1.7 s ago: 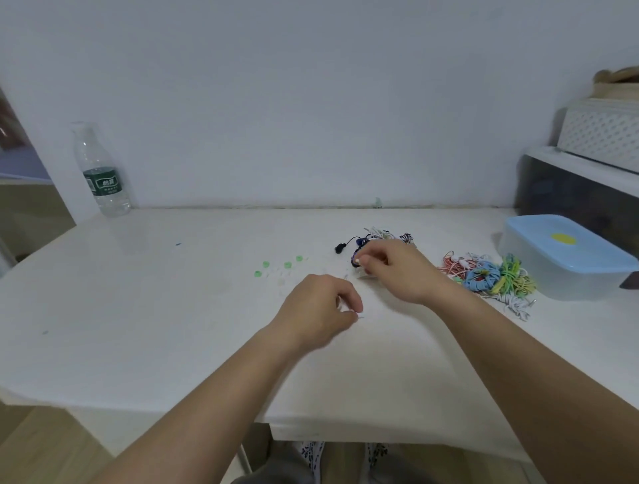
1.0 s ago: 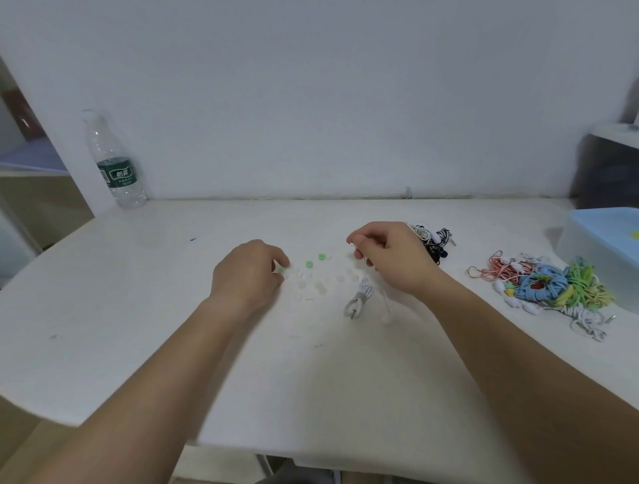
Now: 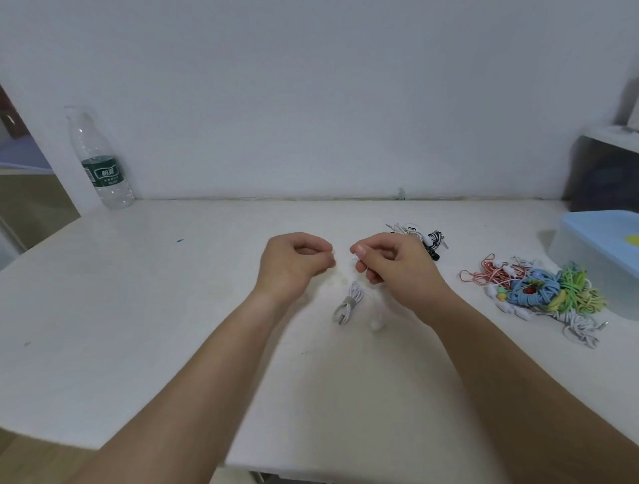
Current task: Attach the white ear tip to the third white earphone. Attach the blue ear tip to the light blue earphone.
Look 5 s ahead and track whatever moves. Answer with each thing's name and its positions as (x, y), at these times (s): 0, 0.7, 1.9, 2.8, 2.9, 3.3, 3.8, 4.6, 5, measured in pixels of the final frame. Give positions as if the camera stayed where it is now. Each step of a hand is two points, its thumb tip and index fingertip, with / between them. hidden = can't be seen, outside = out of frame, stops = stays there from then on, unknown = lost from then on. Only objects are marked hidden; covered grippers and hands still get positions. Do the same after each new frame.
white earphone: (349, 302) (345, 300) (345, 301) (344, 303) (345, 302) (383, 302) (422, 255) (449, 287) (449, 287)
white ear tip: (332, 258) (345, 254) (344, 253) (348, 259) (349, 257) (375, 266) hidden hidden hidden
light blue earphone: (534, 288) (534, 288) (534, 288) (534, 288) (534, 288) (534, 288) (534, 288) (534, 288) (532, 269)
left hand: (333, 259)/(331, 253) (344, 261)/(344, 252) (346, 257)/(339, 249) (347, 262)/(340, 253) (344, 261)/(342, 252) (374, 297)/(357, 285) (402, 249)/(404, 245) (524, 299)/(520, 280) (533, 278)/(531, 272)
right hand: (359, 249)/(352, 254) (356, 256)/(350, 252) (356, 256)/(349, 253) (358, 260)/(349, 256) (357, 257)/(349, 255) (381, 266)/(380, 267) (425, 248)/(415, 237) (583, 288)/(560, 266) (557, 269)/(543, 247)

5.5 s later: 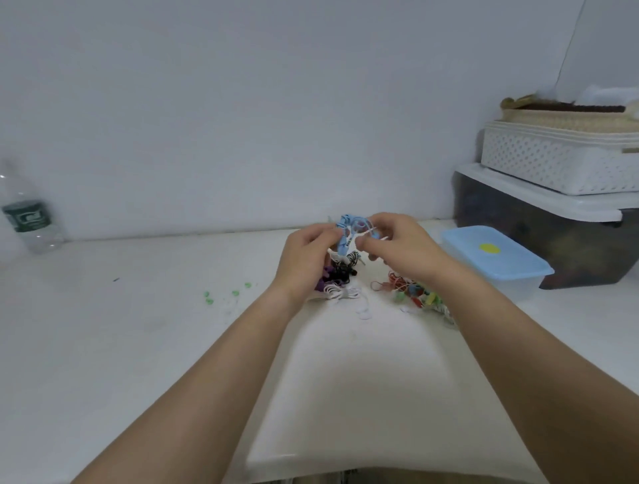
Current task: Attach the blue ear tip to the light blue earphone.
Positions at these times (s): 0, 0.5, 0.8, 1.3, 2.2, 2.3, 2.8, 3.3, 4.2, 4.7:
light blue earphone: (351, 230) (272, 332) (256, 341) (253, 333) (279, 326) (285, 323) (294, 312) stops
left hand: (338, 230)/(349, 237) (266, 337)/(264, 344) (182, 298)/(188, 307) (165, 265)/(163, 258) (253, 262)/(257, 254) (266, 259)/(273, 253) (272, 271)/(277, 263) (273, 320)/(277, 312) (273, 285)/(270, 280) (277, 283)/(281, 271)
right hand: (357, 239)/(356, 235) (269, 310)/(280, 302) (228, 301)/(256, 310) (219, 289)/(250, 307) (282, 297)/(273, 297) (283, 291)/(278, 291) (287, 278)/(279, 284) (294, 283)/(294, 294) (298, 282)/(295, 285) (294, 286)/(291, 279)

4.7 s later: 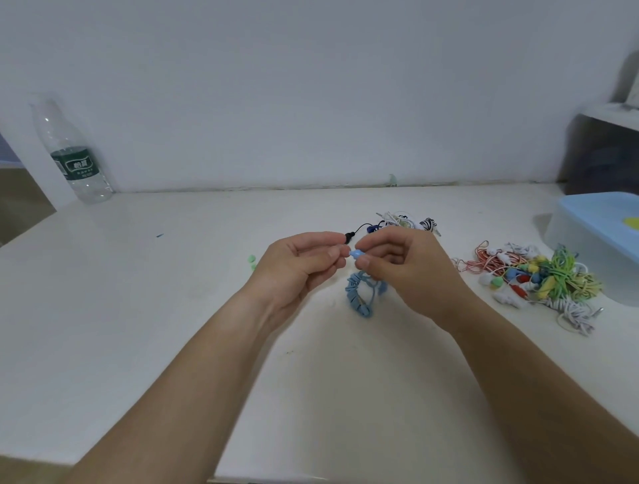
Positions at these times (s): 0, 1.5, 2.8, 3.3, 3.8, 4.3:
light blue earphone: (363, 292) (364, 293) (366, 299) (376, 294) (368, 291) (381, 289)
translucent pale blue ear tip: (345, 250) (353, 261) (354, 270) hidden hidden hidden
left hand: (339, 254)/(344, 240) (352, 266)/(352, 256) (353, 278)/(352, 266) (358, 260)/(354, 256) (357, 254)/(352, 248) (368, 282)/(367, 283)
right hand: (359, 260)/(356, 250) (366, 259)/(358, 254) (366, 270)/(359, 263) (399, 253)/(376, 248) (379, 294)/(375, 278) (381, 246)/(372, 266)

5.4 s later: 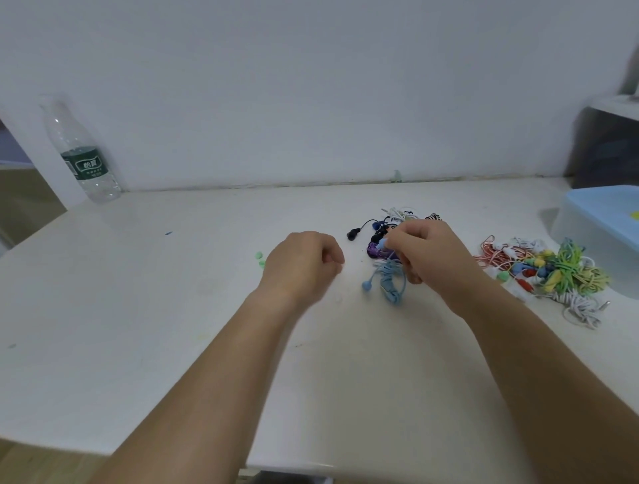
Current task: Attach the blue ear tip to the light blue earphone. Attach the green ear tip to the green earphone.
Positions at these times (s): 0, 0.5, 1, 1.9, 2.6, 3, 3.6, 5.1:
left hand: (333, 262)/(339, 263) (354, 254)/(353, 244) (361, 254)/(359, 241) (362, 260)/(363, 247) (362, 258)/(361, 246) (358, 242)/(363, 235) (388, 240)/(394, 233) (461, 283)/(491, 282)
right hand: (384, 243)/(386, 255) (376, 240)/(370, 243) (372, 240)/(368, 239) (377, 245)/(366, 247) (375, 243)/(366, 242) (374, 237)/(367, 239) (384, 275)/(384, 271) (546, 262)/(562, 236)

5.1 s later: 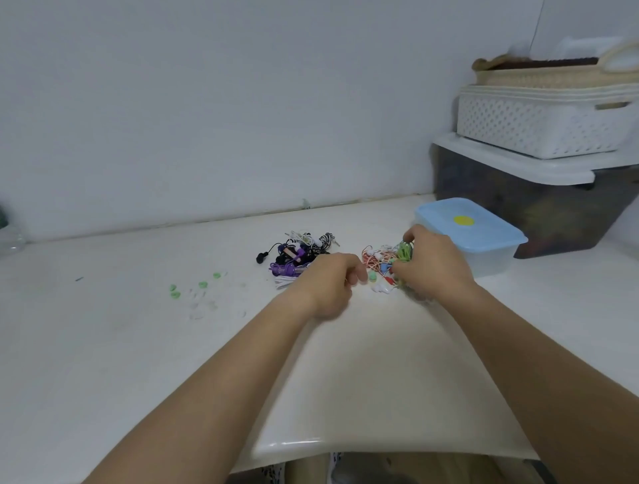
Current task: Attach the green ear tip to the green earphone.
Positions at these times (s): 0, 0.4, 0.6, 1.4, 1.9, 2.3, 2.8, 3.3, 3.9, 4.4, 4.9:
green earphone: (404, 251) (373, 218) (356, 216) (254, 196) (253, 232) (267, 341) (271, 335) (274, 328) (276, 327) (277, 324) (276, 320)
green ear tip: (176, 294) (176, 294) (176, 294) (176, 294) (176, 294) (176, 294) (176, 294) (176, 294) hidden hidden (256, 272)
left hand: (340, 286)/(362, 281) (328, 293)/(350, 288) (325, 295)/(348, 293) (271, 273)/(264, 252) (219, 278)/(222, 278) (253, 319)/(243, 322) (234, 315)/(243, 299) (158, 295)/(162, 285) (170, 292)/(171, 293) (247, 269)/(246, 265) (246, 276)/(253, 269)
right hand: (396, 260)/(406, 239) (375, 214)/(375, 202) (364, 206)/(357, 194) (262, 185)/(254, 181) (264, 216)/(262, 219) (271, 327)/(273, 322) (241, 302)/(232, 297) (252, 282)/(240, 284) (254, 272)/(244, 272) (269, 260)/(259, 262) (264, 264)/(258, 268)

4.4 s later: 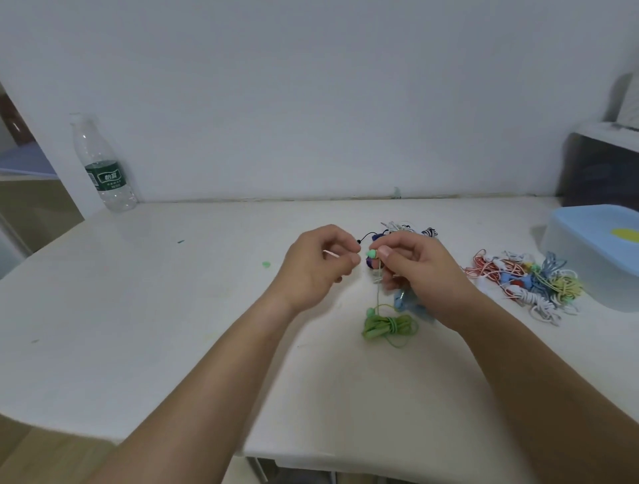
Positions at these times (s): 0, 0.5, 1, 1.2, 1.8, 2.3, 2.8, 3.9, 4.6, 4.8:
green earphone: (388, 325) (389, 321) (390, 321) (389, 321) (390, 323) (391, 321) (390, 322) (390, 322) (416, 336) (429, 349)
green ear tip: hidden (362, 262) (363, 263) (365, 263) (366, 262) (366, 266) (368, 264) (374, 265) (403, 255) (401, 254)
left hand: (355, 257)/(355, 253) (352, 265)/(361, 258) (360, 269)/(365, 256) (358, 268)/(366, 258) (361, 266)/(365, 255) (362, 267)/(364, 258) (362, 265)/(365, 258) (368, 264)/(368, 261) (396, 319)/(417, 312) (413, 338)/(421, 327)
right hand: (381, 251)/(369, 252) (374, 255)/(368, 258) (376, 257)/(372, 260) (377, 256)/(373, 259) (378, 257)/(370, 258) (377, 263)/(369, 263) (378, 261)/(370, 261) (380, 262)/(368, 263) (400, 249)/(395, 256) (405, 253)/(393, 255)

